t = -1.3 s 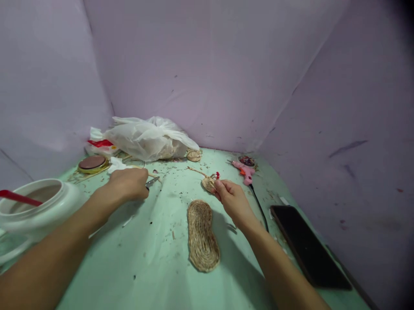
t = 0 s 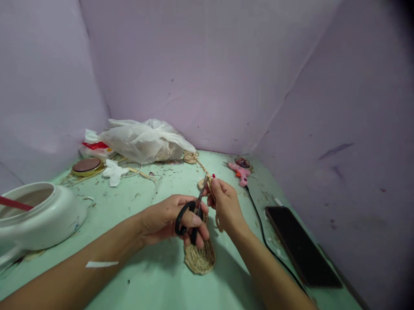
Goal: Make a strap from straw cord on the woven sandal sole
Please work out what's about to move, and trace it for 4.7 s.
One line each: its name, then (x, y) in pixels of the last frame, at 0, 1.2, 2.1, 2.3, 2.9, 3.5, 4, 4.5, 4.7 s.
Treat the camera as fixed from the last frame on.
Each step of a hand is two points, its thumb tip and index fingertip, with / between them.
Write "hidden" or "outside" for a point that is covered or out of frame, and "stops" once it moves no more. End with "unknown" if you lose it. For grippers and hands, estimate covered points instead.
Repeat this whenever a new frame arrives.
black-handled scissors: (197, 208) (198, 210) (185, 195) (184, 196) (184, 195) (187, 195) stops
braided straw cord: (209, 178) (213, 174) (198, 183) (197, 182) (197, 183) (204, 183) (198, 186) stops
left hand: (200, 221)/(206, 211) (206, 225)/(208, 210) (179, 211)/(177, 212) (174, 213)/(173, 212) (177, 209)/(175, 210) (182, 209)/(191, 199) (183, 207)/(188, 200) (184, 207)/(190, 203) (184, 209)/(191, 205)
right hand: (212, 176)/(206, 189) (217, 176)/(214, 190) (203, 185)/(197, 194) (203, 185)/(198, 194) (202, 185)/(199, 197) (206, 184)/(203, 195) (200, 190)/(204, 206) (202, 190)/(202, 202) (202, 192)/(211, 207)

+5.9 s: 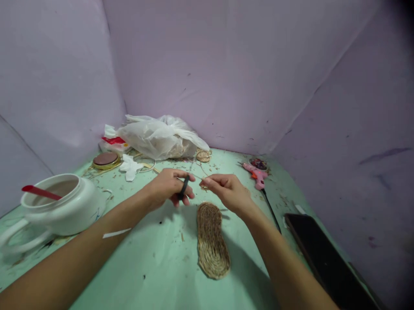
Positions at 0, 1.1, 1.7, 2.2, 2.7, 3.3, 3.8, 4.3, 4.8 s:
black-handled scissors: (186, 183) (215, 207) (207, 196) (208, 199) (206, 197) (204, 192) (217, 221) (215, 202) (215, 204)
braided straw cord: (203, 183) (228, 172) (217, 176) (218, 180) (214, 184) (246, 179) (252, 178) (228, 183) (227, 183)
left hand: (192, 195)/(195, 183) (222, 221)/(225, 212) (209, 206)/(222, 196) (209, 223)/(219, 202) (201, 215)/(216, 200) (207, 201)/(217, 197) (223, 237)/(231, 220) (214, 231)/(227, 207) (211, 235)/(223, 209)
right hand: (206, 181)/(206, 192) (230, 171)/(226, 177) (219, 179)/(214, 188) (220, 183)/(214, 189) (217, 189)/(209, 189) (273, 164)/(278, 166) (267, 171)/(281, 170) (237, 176)/(245, 175) (238, 173)/(241, 176)

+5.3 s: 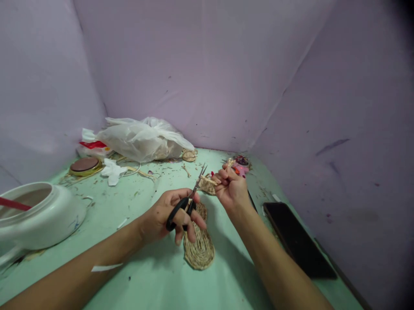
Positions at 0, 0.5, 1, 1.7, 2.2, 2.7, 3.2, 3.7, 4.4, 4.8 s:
black-handled scissors: (191, 198) (185, 195) (187, 191) (137, 186) stops
braided straw cord: (212, 181) (201, 185) (199, 187) (191, 194) (192, 209) (190, 210) (185, 201) (182, 199) stops
braided straw cord: hidden hidden hidden (183, 222) (183, 235) (186, 237) (193, 214) (177, 213) stops
left hand: (188, 222)/(197, 203) (188, 216)/(193, 198) (184, 209)/(190, 191) (176, 187)/(175, 189) (187, 191)/(184, 194) (189, 198)/(185, 200) (182, 205)/(184, 201) (183, 199)/(184, 199) (177, 196)/(182, 198) (175, 192)/(177, 196)
right hand: (221, 167)/(224, 170) (214, 169)/(214, 174) (205, 174)/(205, 181) (187, 192)/(185, 193) (179, 195)/(181, 202) (200, 194)/(201, 192) (184, 199)/(188, 204) (181, 199)/(182, 205) (184, 195)/(185, 201) (184, 197)/(184, 202)

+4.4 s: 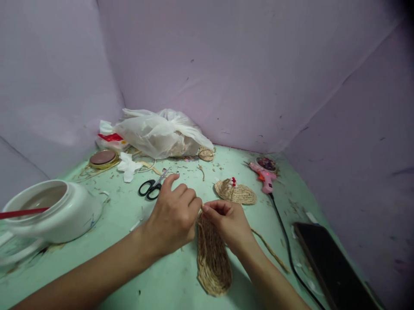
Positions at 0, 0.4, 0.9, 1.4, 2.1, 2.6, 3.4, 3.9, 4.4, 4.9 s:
braided straw cord: (202, 209) (201, 209) (216, 198) (229, 191) (220, 194) (222, 210) (221, 206) (203, 219) (204, 217) (209, 214)
thin white tape roll: hidden hidden hidden hidden (183, 157) (211, 202) (210, 192) (192, 190) (195, 190) (200, 193)
left hand: (193, 208)/(199, 210) (192, 203)/(194, 207) (125, 154)/(128, 156) (134, 170)/(136, 168) (172, 165)/(174, 168) (202, 203)/(201, 208) (199, 200)/(205, 200) (201, 206)/(205, 211) (198, 203)/(208, 203) (198, 204)/(206, 206)
right hand: (202, 207)/(201, 212) (202, 209)/(200, 214) (214, 199)/(216, 204) (228, 191)/(228, 197) (222, 197)/(218, 202) (226, 215)/(219, 218) (226, 208)/(221, 212) (208, 221)/(203, 223) (209, 219)/(205, 222) (216, 214)/(210, 214)

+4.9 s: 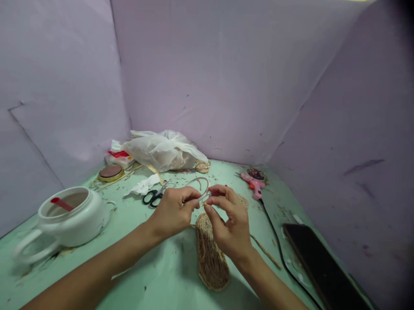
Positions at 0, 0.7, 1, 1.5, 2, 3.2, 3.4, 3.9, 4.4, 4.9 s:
braided straw cord: (205, 205) (222, 227) (225, 228) (230, 225) (221, 232) (222, 235) (223, 237) (204, 210) (209, 204) (202, 208)
thin white tape roll: (197, 189) (192, 202) (185, 193) (175, 180) (159, 189) stops
left hand: (196, 201)/(203, 203) (200, 204)/(197, 206) (201, 209)/(200, 218) (176, 177)/(171, 185) (199, 206)/(204, 211) (203, 207)/(197, 213) (202, 208)/(197, 213) (204, 207)/(200, 207) (208, 203)/(202, 211) (202, 209)/(197, 215)
right hand: (211, 205)/(205, 205) (211, 202)/(210, 206) (213, 202)/(214, 206) (220, 203)/(222, 207) (204, 207)/(206, 210) (203, 210)/(206, 217) (200, 211)/(205, 217) (204, 211)/(204, 218) (214, 206)/(207, 208) (207, 211)/(200, 213)

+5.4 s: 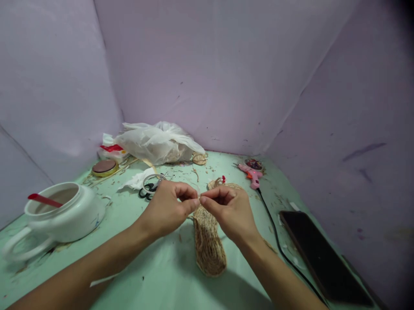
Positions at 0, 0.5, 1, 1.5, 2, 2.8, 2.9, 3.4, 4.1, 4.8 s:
braided straw cord: (199, 200) (194, 202) (193, 203) (196, 199) (199, 208) (232, 247) (231, 245) (224, 244) (205, 212) (200, 181)
left hand: (200, 200)/(197, 207) (193, 200)/(193, 208) (187, 194)/(187, 202) (193, 193)/(193, 198) (204, 192)/(196, 205) (198, 198)/(194, 205) (198, 198)/(195, 204) (198, 194)/(200, 199) (201, 196)/(201, 200) (177, 173)/(174, 176)
right hand: (200, 198)/(202, 201) (196, 198)/(196, 191) (197, 210)/(191, 216) (196, 199)/(193, 196) (203, 195)/(199, 193) (197, 202)/(198, 206) (196, 202)/(197, 207) (201, 197)/(198, 196) (201, 195)/(203, 171) (210, 188)/(210, 173)

